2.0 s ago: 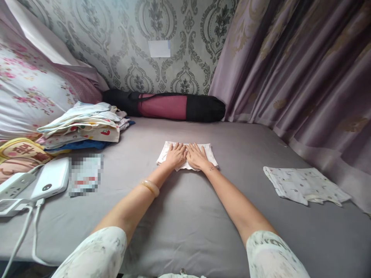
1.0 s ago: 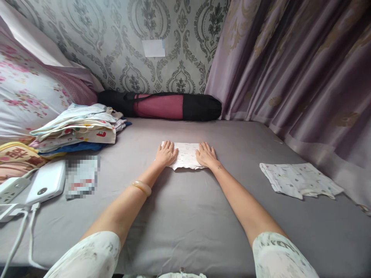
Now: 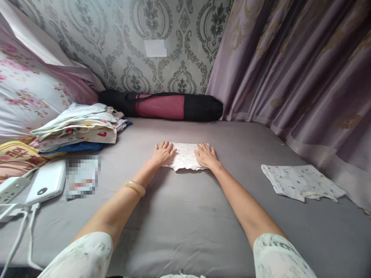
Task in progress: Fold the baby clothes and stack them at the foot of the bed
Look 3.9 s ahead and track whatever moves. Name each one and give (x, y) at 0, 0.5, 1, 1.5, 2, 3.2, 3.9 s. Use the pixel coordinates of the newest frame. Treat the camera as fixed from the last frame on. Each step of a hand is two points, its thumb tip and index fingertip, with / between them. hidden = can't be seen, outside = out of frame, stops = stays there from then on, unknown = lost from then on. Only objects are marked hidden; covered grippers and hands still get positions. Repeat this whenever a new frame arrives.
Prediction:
left hand: (175, 150)/(174, 145) (179, 150)/(177, 146) (183, 153)/(182, 149) (182, 153)/(182, 150) (164, 148)/(165, 145) (159, 148)/(163, 144) (160, 147)/(164, 143)
right hand: (196, 151)/(197, 145) (191, 150)/(193, 145) (188, 152)/(190, 146) (186, 152)/(187, 146) (178, 151)/(181, 145) (164, 150)/(167, 144) (164, 151)/(168, 144)

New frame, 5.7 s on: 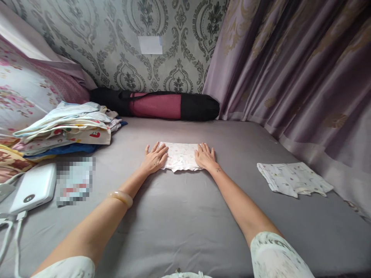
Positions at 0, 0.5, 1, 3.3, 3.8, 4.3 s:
folded white patterned baby garment: (181, 156) (185, 157) (185, 158) (306, 174) (307, 176) (300, 175)
left hand: (166, 154)/(169, 148) (162, 148)/(161, 146) (164, 153)/(161, 154) (274, 169)/(271, 167) (270, 169)/(267, 171) (283, 185)/(280, 184)
right hand: (197, 151)/(199, 145) (209, 145)/(207, 147) (205, 153)/(206, 152) (320, 168)/(323, 164) unknown

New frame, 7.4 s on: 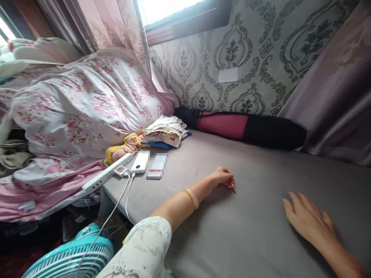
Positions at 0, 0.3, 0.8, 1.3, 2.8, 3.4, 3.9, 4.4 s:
white baby shirt with blue trim and ties: (163, 124) (163, 124) (166, 122) (166, 120) (217, 166) (232, 175) (253, 183) (250, 196)
left hand: (233, 177)/(233, 178) (200, 146)/(198, 147) (155, 123)/(155, 128) (156, 114)/(158, 118) (252, 178)/(261, 179) (226, 193)/(232, 172) (221, 165)/(218, 165) (224, 182)/(222, 178)
right hand: (285, 202)/(287, 194) (247, 190)/(249, 183) (247, 191)/(249, 184) (247, 191)/(249, 184) (250, 185)/(257, 171) (274, 182)/(268, 177) (303, 192)/(292, 192) (279, 211)/(270, 208)

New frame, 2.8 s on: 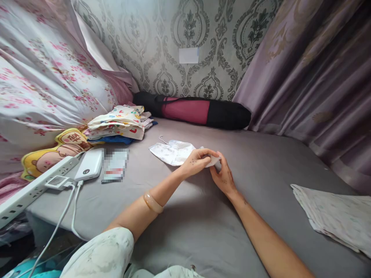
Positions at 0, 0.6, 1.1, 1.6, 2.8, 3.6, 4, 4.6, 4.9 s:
white baby shirt with blue trim and ties: (181, 154) (195, 160) (212, 164) (210, 175) (205, 173) (222, 132) (219, 139) (214, 143) (215, 154)
left hand: (212, 159)/(219, 158) (193, 176)/(197, 156) (185, 152)/(183, 152) (189, 167)/(188, 164) (184, 136)/(182, 134) (199, 104)/(192, 105) (203, 107)/(196, 108) (191, 107)/(191, 109) (183, 108)/(183, 109)
right hand: (212, 164)/(217, 151) (229, 159)/(225, 155) (248, 162)/(241, 164) (232, 182)/(227, 180) (247, 157)/(239, 156) (258, 111)/(254, 114) (256, 114)/(255, 119) (256, 114)/(248, 119) (262, 124)/(254, 126)

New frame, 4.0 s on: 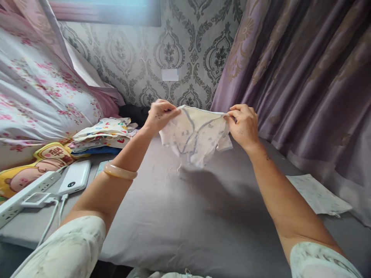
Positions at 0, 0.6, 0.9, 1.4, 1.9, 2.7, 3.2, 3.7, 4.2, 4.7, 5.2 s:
white baby shirt with blue trim and ties: (196, 137) (194, 141) (193, 146) (187, 184) (188, 187) (190, 172) (190, 166) stops
left hand: (183, 114)/(178, 115) (174, 114)/(174, 117) (167, 115)/(167, 116) (174, 145)/(169, 149) (177, 156)/(174, 159) (182, 145)/(179, 146) (183, 143)/(181, 143) (198, 150)/(198, 149) (201, 159)/(203, 156) (201, 159)/(203, 156) (198, 160)/(202, 157)
right hand: (221, 118)/(222, 122) (221, 118)/(218, 122) (222, 124)/(220, 126) (209, 153)/(211, 157) (205, 160)/(203, 162) (201, 149)/(202, 149) (200, 146)/(201, 147) (218, 146)/(218, 150) (228, 161)/(224, 157) (238, 160)/(232, 159) (232, 158)/(232, 157)

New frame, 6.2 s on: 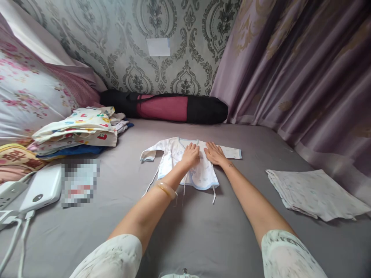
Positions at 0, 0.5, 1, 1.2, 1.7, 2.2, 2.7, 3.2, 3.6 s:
left hand: (196, 156)/(199, 150) (138, 148)/(138, 148) (157, 153)/(152, 153) (158, 155)/(153, 154) (150, 143)/(147, 139) (140, 142)/(142, 139) (140, 143)/(141, 140) (182, 173)/(180, 171) (170, 169)/(171, 170)
right hand: (205, 148)/(206, 143) (199, 143)/(197, 140) (174, 142)/(171, 140) (173, 142)/(171, 141) (170, 144)/(170, 142) (171, 144)/(169, 141) (171, 144)/(169, 141) (187, 165)/(188, 170) (189, 174)/(189, 168)

